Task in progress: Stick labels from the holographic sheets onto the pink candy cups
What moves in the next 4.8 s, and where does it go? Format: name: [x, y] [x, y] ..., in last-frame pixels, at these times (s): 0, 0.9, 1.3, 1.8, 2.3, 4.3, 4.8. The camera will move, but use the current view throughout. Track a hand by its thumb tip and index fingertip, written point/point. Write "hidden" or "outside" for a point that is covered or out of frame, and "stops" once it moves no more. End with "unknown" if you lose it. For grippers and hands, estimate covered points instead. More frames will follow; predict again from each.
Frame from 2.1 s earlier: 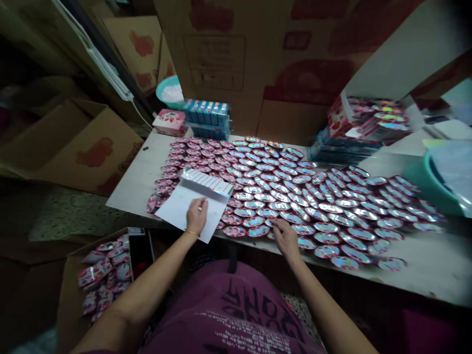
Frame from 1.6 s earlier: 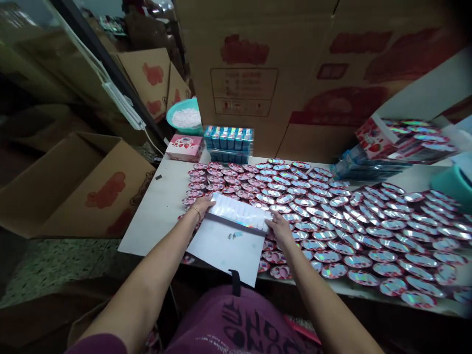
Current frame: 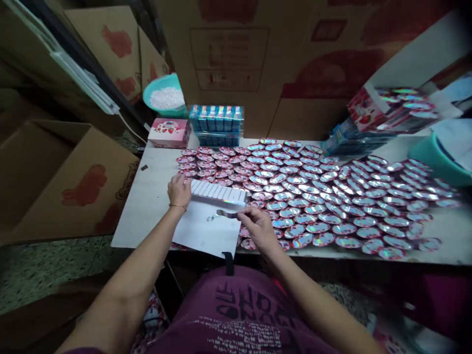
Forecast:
mostly used white label sheet: [209, 218] [210, 215] [210, 215] [210, 215] [211, 216] outside hidden
small holographic label: [227, 213] [264, 222] [261, 222] [263, 223] [257, 222] hidden hidden
left hand: [193, 180]/[193, 179] [258, 223]/[255, 233] [255, 222]/[253, 227] [252, 230]/[253, 221] [201, 192]/[194, 187] [379, 237]/[355, 223] [342, 203]/[330, 200]
right hand: [240, 214]/[238, 216] [274, 221]/[273, 224] [270, 222]/[269, 225] [273, 226]/[269, 221] [256, 198]/[256, 196] outside outside

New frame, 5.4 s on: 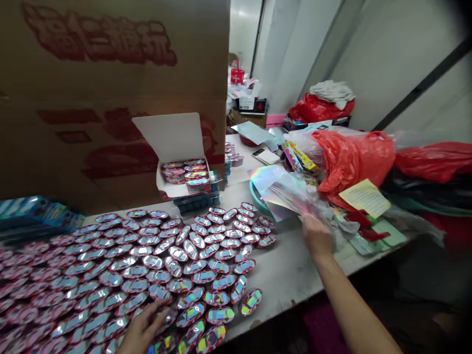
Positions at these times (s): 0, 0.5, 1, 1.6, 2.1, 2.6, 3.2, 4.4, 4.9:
full holographic label sheet: [294, 197] [106, 330] outside outside hidden hidden outside outside outside
small holographic label: hidden hidden hidden hidden hidden hidden hidden [24, 281] [58, 265]
left hand: [171, 312]/[175, 300] [78, 329]/[105, 305] outside outside unknown
right hand: [305, 226]/[303, 217] outside [29, 302]/[42, 285] outside/[18, 315] outside outside outside [24, 280]/[35, 281] [63, 263]/[65, 266]

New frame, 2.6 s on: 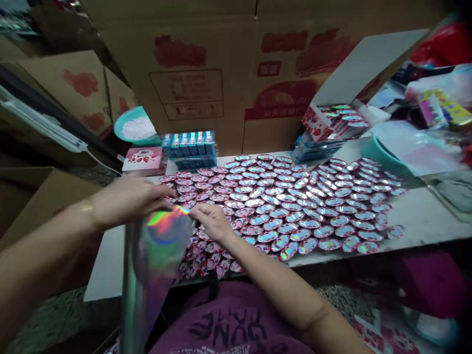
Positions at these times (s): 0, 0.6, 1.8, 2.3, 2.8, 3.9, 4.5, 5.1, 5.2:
full holographic label sheet: [153, 270] [185, 242] [187, 236] [187, 236] [187, 236] [184, 240] [186, 242] [180, 241] [180, 241]
small holographic label: hidden hidden [227, 186] [230, 183] [228, 183] [239, 196] stops
small holographic label: hidden hidden hidden hidden hidden hidden [210, 209] [234, 204] [235, 203]
left hand: [176, 207]/[172, 201] [204, 199]/[204, 193] [226, 187]/[223, 184] [223, 181]/[220, 175] [218, 181]/[215, 174] [206, 201]/[204, 201] [205, 201]/[204, 200] [229, 206]/[229, 206] [229, 206]/[230, 204]
right hand: [190, 213]/[189, 222] [218, 198]/[217, 202] [234, 184]/[234, 187] [237, 181]/[237, 184] [239, 182]/[239, 182] [212, 202]/[210, 197] [213, 206]/[212, 208] [243, 203]/[243, 205] [244, 202]/[243, 204]

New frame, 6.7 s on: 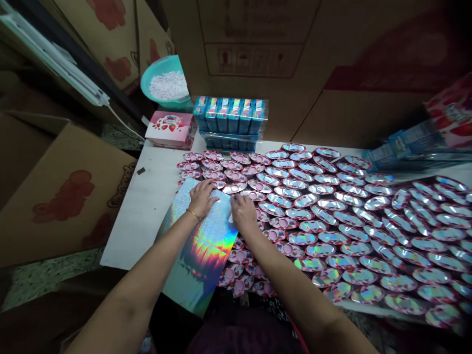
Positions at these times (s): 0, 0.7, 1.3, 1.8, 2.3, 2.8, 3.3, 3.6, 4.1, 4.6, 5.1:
full holographic label sheet: [198, 246] [197, 250] [200, 242] [200, 242] [199, 242] [190, 249] [187, 253] [188, 252] [191, 250] [192, 246] [192, 246]
small holographic label: hidden [230, 209] [258, 193] [260, 185] [258, 184] hidden hidden hidden hidden hidden hidden
small holographic label: hidden hidden hidden hidden hidden hidden hidden hidden [225, 210] [249, 195] [254, 194]
left hand: [219, 198]/[218, 187] [218, 198]/[216, 185] [252, 193]/[250, 194] [251, 180]/[250, 182] [228, 186]/[228, 179] [217, 197]/[216, 192] [215, 199]/[211, 198] [215, 195]/[209, 199] [214, 194]/[214, 192] [243, 194]/[241, 185] [246, 191]/[246, 181]
right hand: [233, 205]/[230, 197] [234, 207]/[231, 208] [270, 192]/[268, 191] [273, 188]/[270, 189] [265, 193]/[259, 188] [221, 206]/[219, 202] [221, 205]/[221, 201] [219, 206]/[215, 198] [233, 208]/[231, 211] [259, 196]/[257, 196] [265, 194]/[266, 194]

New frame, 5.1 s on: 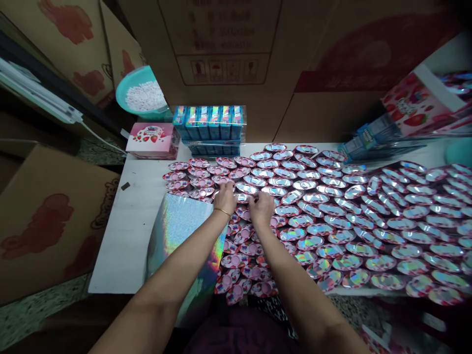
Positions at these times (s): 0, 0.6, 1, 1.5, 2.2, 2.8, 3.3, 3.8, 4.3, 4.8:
full holographic label sheet: [184, 258] [176, 266] [169, 275] [175, 273] [191, 257] [191, 257] [186, 270] [163, 270] [202, 278] [252, 263]
small holographic label: hidden hidden hidden [193, 231] [237, 173] [240, 173] [238, 173] hidden hidden hidden
left hand: [235, 195]/[234, 185] [186, 203]/[184, 202] [191, 212]/[191, 206] [195, 210]/[198, 204] [230, 176]/[226, 171] [227, 177]/[225, 170] [172, 212]/[154, 203] [137, 208]/[138, 208] [189, 215]/[193, 192] [231, 203]/[233, 193]
right hand: [253, 196]/[253, 196] [201, 210]/[199, 206] [203, 218]/[201, 217] [206, 219]/[204, 223] unknown

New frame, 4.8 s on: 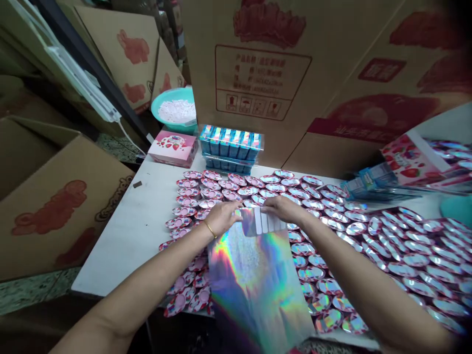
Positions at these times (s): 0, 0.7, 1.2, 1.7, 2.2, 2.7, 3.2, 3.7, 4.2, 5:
full holographic label sheet: [257, 280] [268, 272] [272, 268] [272, 269] [272, 266] [259, 255] [259, 255] [259, 261] [261, 262] [260, 256]
small holographic label: hidden hidden hidden hidden [266, 203] [259, 185] [255, 181] hidden hidden hidden
small holographic label: hidden hidden hidden hidden hidden hidden hidden hidden [257, 215] [238, 177]
left hand: [242, 216]/[245, 207] [248, 215]/[250, 211] [250, 209]/[249, 214] [251, 209]/[250, 214] [248, 206]/[250, 202] [252, 181]/[252, 184] [250, 175]/[247, 175] [243, 211]/[241, 210] [245, 206]/[243, 207] [233, 174]/[230, 167]
right hand: [263, 208]/[266, 214] [261, 208]/[262, 214] [262, 212]/[255, 208] [264, 213]/[258, 207] [274, 197]/[273, 200] [271, 182]/[269, 183] [267, 181]/[263, 182] [250, 208]/[246, 203] [260, 207]/[257, 210] [248, 180]/[245, 182]

